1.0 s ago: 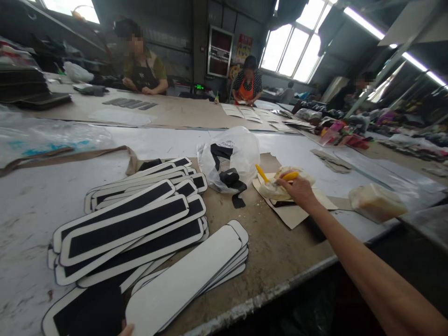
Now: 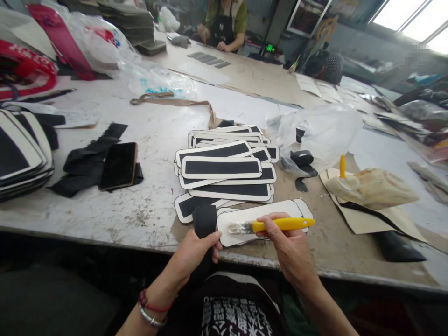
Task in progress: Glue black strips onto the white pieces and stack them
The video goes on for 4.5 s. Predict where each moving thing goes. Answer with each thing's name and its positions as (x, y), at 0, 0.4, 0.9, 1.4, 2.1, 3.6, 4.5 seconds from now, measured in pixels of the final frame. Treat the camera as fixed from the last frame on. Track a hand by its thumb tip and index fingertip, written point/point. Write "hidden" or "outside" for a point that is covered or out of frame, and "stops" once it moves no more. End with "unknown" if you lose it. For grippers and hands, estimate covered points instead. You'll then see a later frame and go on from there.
yellow-handled glue brush: (272, 225) (296, 224) (329, 220) (326, 227) (270, 240) (339, 250) (233, 207)
bunch of black strips: (205, 224) (204, 224) (205, 222) (205, 223) (206, 223) (230, 274) (200, 220)
black strip: hidden hidden hidden hidden hidden (287, 267) (259, 225)
left hand: (225, 231)/(221, 242) (225, 230)/(221, 247) (226, 231)/(219, 240) (226, 231)/(219, 243) (227, 229)/(220, 247) (251, 285)/(248, 303) (220, 225)/(214, 236)
right hand: (264, 220)/(261, 222) (289, 220)/(288, 220) (319, 217)/(317, 214) (312, 223)/(308, 219) (263, 237)/(260, 235) (321, 227)/(314, 230) (227, 217)/(232, 219)

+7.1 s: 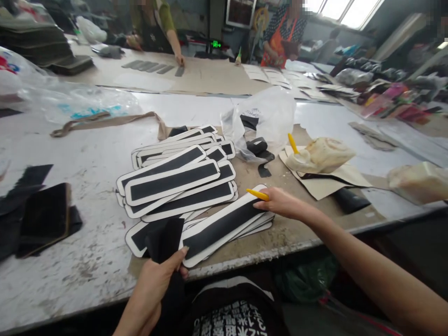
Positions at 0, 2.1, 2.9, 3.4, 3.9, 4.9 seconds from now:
yellow-handled glue brush: (260, 195) (264, 190) (270, 194) (270, 197) (274, 196) (259, 172)
bunch of black strips: (165, 244) (166, 244) (140, 262) (138, 259) (137, 256) (117, 251)
white rounded piece: (224, 226) (222, 229) (214, 231) (215, 230) (213, 231) (176, 182)
black strip: (224, 226) (222, 228) (214, 230) (215, 230) (213, 230) (176, 182)
left hand: (190, 245)/(181, 267) (192, 243)/(181, 263) (170, 256)/(166, 254) unknown
right hand: (256, 205)/(261, 207) (261, 195)/(263, 198) (252, 204)/(266, 211) (251, 205)/(266, 216) (255, 205)/(267, 214) (245, 159)/(246, 175)

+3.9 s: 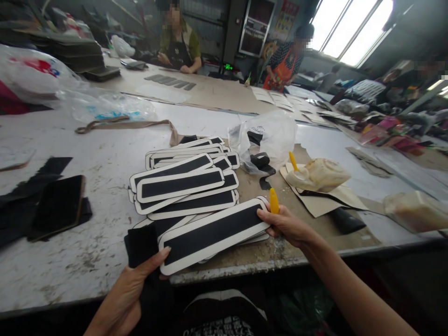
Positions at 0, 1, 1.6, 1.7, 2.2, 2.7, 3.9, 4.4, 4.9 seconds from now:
yellow-handled glue brush: (274, 205) (263, 182) (269, 215) (265, 218) (235, 226) (268, 215) (326, 164) (332, 172) (339, 182)
bunch of black strips: (143, 249) (130, 241) (173, 241) (176, 240) (179, 239) (175, 239) hidden hidden (171, 238)
white rounded piece: (214, 234) (184, 185) stops
black strip: (214, 234) (184, 185) stops
left hand: (172, 252)/(168, 240) (160, 241)/(153, 252) (202, 245)/(185, 247) (202, 245)/(191, 249) (198, 246)/(196, 248) (196, 248)/(193, 256) unknown
right hand: (257, 211)/(267, 222) (251, 169)/(251, 184) (270, 202)/(260, 214) (264, 205)/(258, 217) (231, 217)/(229, 225) (259, 210)/(260, 215) (317, 163)/(318, 166) unknown

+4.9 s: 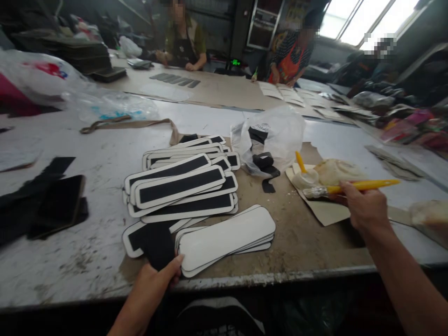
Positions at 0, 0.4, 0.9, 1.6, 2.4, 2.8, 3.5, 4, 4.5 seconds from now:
yellow-handled glue brush: (350, 188) (225, 247) (243, 244) (271, 246) (219, 282) (229, 258) (239, 233) (237, 253) (234, 281)
bunch of black strips: (157, 246) (155, 251) (155, 252) (154, 253) (153, 253) (152, 255) hidden hidden (180, 271)
left hand: (183, 252)/(177, 269) (180, 260)/(176, 271) (178, 262)/(175, 279) unknown
right hand: (335, 177)/(334, 183) (222, 240)/(223, 243) (232, 241)/(233, 240) (264, 239)/(257, 232) (217, 270)/(209, 266) (214, 254)/(215, 254) (225, 227)/(217, 235) unknown

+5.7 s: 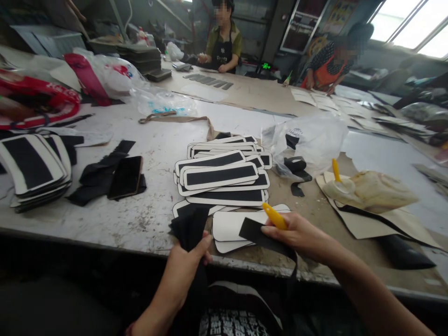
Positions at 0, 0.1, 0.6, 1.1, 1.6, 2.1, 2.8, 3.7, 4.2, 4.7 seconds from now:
yellow-handled glue brush: (277, 219) (260, 216) (236, 210) (234, 210) (232, 211) (235, 210) (284, 213) (275, 211) (304, 200) (314, 213)
bunch of black strips: (190, 230) (192, 222) (197, 216) (199, 215) (200, 216) (201, 216) (191, 219) (190, 219) (188, 222) (186, 226)
white rounded piece: (251, 226) (251, 226) (251, 226) (251, 226) (251, 226) (251, 226) (251, 226) (251, 226) (239, 226) (244, 229)
black strip: (279, 245) (269, 242) (256, 232) (257, 231) (257, 233) (257, 233) (246, 226) (240, 227) (241, 225) (246, 228)
left hand: (212, 234)/(207, 235) (216, 226)/(210, 227) (217, 226)/(212, 227) (222, 223)/(215, 228) (221, 225)/(216, 229) (222, 225)/(214, 230) (215, 225)/(203, 227) (214, 229)/(201, 225) unknown
right hand: (264, 230)/(276, 240) (249, 226)/(258, 237) (231, 221)/(240, 226) (230, 221)/(237, 224) (229, 223)/(234, 222) (231, 226)/(238, 224) (277, 221)/(281, 224) (269, 219)/(275, 216) (291, 201)/(298, 206) (295, 212)/(301, 224)

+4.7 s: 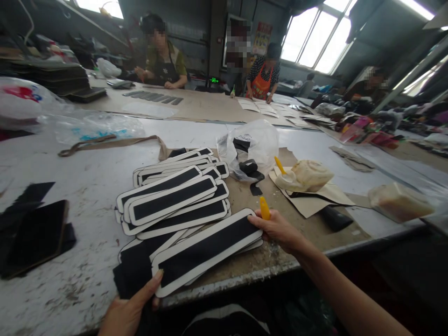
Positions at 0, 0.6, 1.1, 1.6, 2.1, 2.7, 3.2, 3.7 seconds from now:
yellow-handled glue brush: (265, 213) (268, 229) (273, 224) (273, 221) (267, 224) (266, 222) (261, 221) (230, 188)
bunch of black strips: (134, 274) (132, 277) (130, 277) (129, 279) (124, 278) (128, 274) (122, 277) (96, 218)
white rounded piece: (208, 249) (202, 256) (204, 255) (204, 254) (200, 255) (200, 254) (193, 253) (163, 196)
black strip: (208, 249) (212, 249) (215, 249) (215, 249) (205, 253) (208, 251) (207, 248) (175, 198)
left hand: (169, 267)/(160, 276) (163, 267)/(160, 265) (160, 269)/(160, 266) (161, 271)/(159, 257) (164, 267)/(149, 253) (156, 264)/(159, 262) (152, 269)/(150, 274) (120, 207)/(124, 216)
right hand: (250, 217)/(258, 226) (248, 229)/(256, 238) (251, 226)/(258, 235) (251, 222)/(254, 229) (251, 217)/(254, 231) (245, 225)/(248, 233) (240, 223)/(246, 231) (215, 176)/(220, 186)

